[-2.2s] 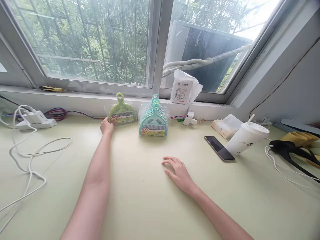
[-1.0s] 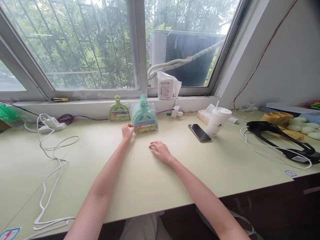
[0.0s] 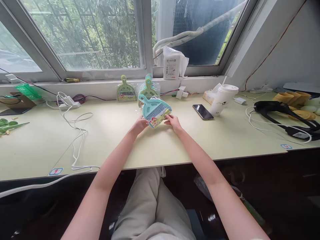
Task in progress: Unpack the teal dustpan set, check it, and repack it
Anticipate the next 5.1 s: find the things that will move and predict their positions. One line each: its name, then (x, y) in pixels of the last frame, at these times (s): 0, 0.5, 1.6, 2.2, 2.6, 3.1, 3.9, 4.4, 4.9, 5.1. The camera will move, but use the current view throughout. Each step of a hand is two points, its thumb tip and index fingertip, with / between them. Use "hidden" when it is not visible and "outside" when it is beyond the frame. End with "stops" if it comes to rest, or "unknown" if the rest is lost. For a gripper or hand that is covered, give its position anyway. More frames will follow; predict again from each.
teal dustpan: (155, 111) (151, 109) (159, 111) (159, 114) (158, 117) (158, 117) (164, 113) (160, 115) (152, 120) (155, 121)
small teal hand brush: (155, 109) (150, 108) (158, 111) (158, 113) (157, 116) (157, 117) (162, 112) (159, 113) (151, 119) (154, 119)
clear plastic bag: (155, 110) (151, 109) (158, 111) (158, 114) (154, 116) (147, 110) (117, 115) (113, 119) stops
colorful paper label: (159, 118) (157, 114) (161, 118) (161, 119) (162, 120) (161, 120) (165, 118) (161, 119) (181, 114) (182, 123)
left hand: (149, 122)/(150, 114) (148, 120)/(146, 111) (152, 123)/(152, 114) (150, 116)/(153, 116) (144, 113)/(146, 115) (137, 108)/(138, 109) (110, 116)/(101, 112) (153, 117)/(151, 116) (141, 116)/(143, 115) (143, 116)/(146, 116)
right hand: (164, 114)/(164, 117) (164, 115)/(163, 112) (165, 117)/(166, 117) (164, 116)/(166, 115) (166, 117)/(168, 115) (165, 118)/(167, 115) (170, 115)/(173, 113) (167, 116)/(168, 114) (190, 111)/(176, 114) (184, 108)/(173, 114)

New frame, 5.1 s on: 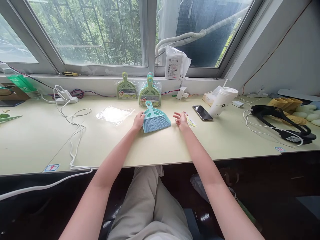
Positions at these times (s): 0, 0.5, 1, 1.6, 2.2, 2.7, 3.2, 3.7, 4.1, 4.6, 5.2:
teal dustpan: (155, 119) (158, 111) (157, 117) (147, 117) (151, 124) (151, 125) (150, 127) (167, 127) (166, 126) stops
small teal hand brush: (154, 118) (161, 110) (161, 115) (171, 117) (176, 126) (177, 127) (171, 123) (167, 127) (166, 126) (166, 125) (166, 124)
left hand: (144, 114)/(147, 114) (154, 117)/(154, 110) (155, 117)/(155, 112) (137, 112)/(138, 113) (140, 115)/(139, 118) (141, 118)/(141, 119) (143, 117)/(141, 120) (157, 123)/(156, 129) (150, 122)/(155, 117) (150, 123)/(156, 122) (149, 122)/(155, 123)
right hand: (184, 108)/(174, 114) (159, 116)/(159, 114) (161, 114)/(162, 114) (172, 111)/(174, 110) (171, 119)/(172, 119) (172, 122)/(173, 122) (170, 116)/(172, 116) (164, 122)/(165, 122) (161, 124)/(162, 123) stops

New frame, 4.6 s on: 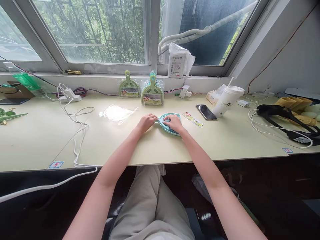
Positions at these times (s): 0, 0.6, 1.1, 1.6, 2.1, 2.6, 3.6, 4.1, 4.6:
teal dustpan: (169, 124) (169, 123) (169, 126) (166, 120) (150, 112) (154, 115) (158, 113) (160, 112) (160, 112)
small teal hand brush: (169, 124) (168, 123) (168, 126) (165, 120) (150, 112) (154, 115) (157, 111) stops
colorful paper label: (194, 119) (194, 119) (194, 119) (194, 119) (170, 119) (174, 113) (161, 117) (167, 117) (168, 117)
left hand: (152, 122)/(159, 121) (152, 121)/(157, 122) (153, 116)/(158, 112) (163, 120)/(162, 114) (145, 112)/(143, 109) (150, 114)/(147, 111) (156, 118)/(150, 112) (158, 119)/(155, 108) (155, 118)/(154, 108)
right hand: (163, 122)/(164, 121) (164, 122)/(163, 121) (163, 121)/(164, 114) (174, 111)/(173, 108) (164, 120)/(163, 121) (173, 112)/(172, 113) (159, 118)/(158, 111) (163, 117)/(163, 115) (164, 117)/(163, 114)

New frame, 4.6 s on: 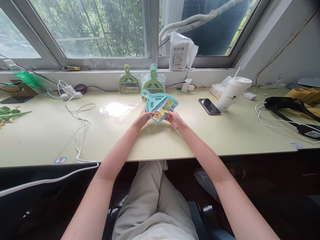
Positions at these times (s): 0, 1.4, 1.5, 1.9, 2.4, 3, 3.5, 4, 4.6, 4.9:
small teal hand brush: (159, 105) (160, 106) (160, 106) (159, 108) (156, 111) (158, 110) (158, 107) (160, 104) (161, 100) (162, 99)
clear plastic bag: (118, 109) (126, 105) (128, 104) (130, 107) (132, 108) (133, 107) (142, 96) (147, 95) (154, 94) (155, 94)
left hand: (156, 113)/(154, 103) (136, 113)/(141, 113) (136, 112)/(142, 113) (139, 110)/(134, 103) (138, 114)/(139, 111) (133, 108)/(137, 106) (147, 105)/(146, 101) (140, 100)/(141, 98) (156, 109)/(159, 108) (158, 109)/(161, 106)

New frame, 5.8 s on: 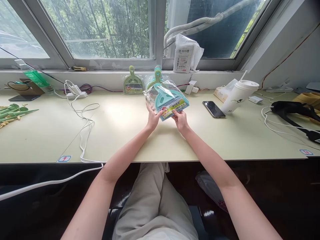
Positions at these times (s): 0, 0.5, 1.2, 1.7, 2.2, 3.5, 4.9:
teal dustpan: (170, 103) (169, 103) (169, 103) (169, 103) (169, 101) (159, 111) (174, 98)
small teal hand brush: (169, 101) (168, 101) (168, 101) (167, 101) (168, 99) (155, 107) (173, 97)
clear plastic bag: (164, 97) (162, 96) (162, 95) (163, 95) (164, 94) (153, 109) (173, 98)
colorful paper label: (174, 108) (172, 108) (174, 107) (173, 107) (174, 106) (166, 114) (176, 105)
left hand: (164, 110)/(149, 99) (163, 110)/(161, 104) (162, 112)/(166, 112) (161, 114)/(166, 108) (163, 114)/(169, 107) (161, 112)/(165, 104) (170, 113)/(169, 105)
right hand: (172, 108)/(173, 108) (170, 109)/(172, 108) (171, 109)/(172, 108) (171, 110)/(172, 109) (171, 109)/(172, 108) (163, 116)/(163, 114) (175, 107)/(176, 105)

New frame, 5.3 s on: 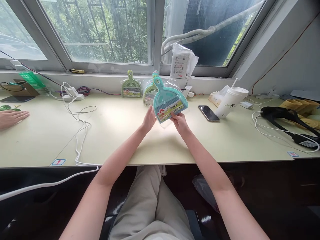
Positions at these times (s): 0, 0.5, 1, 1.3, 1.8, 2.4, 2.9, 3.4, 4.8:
left hand: (151, 104)/(161, 102) (146, 103)/(165, 107) (162, 111)/(165, 106) (164, 113)/(166, 108) (163, 114)/(163, 111) stops

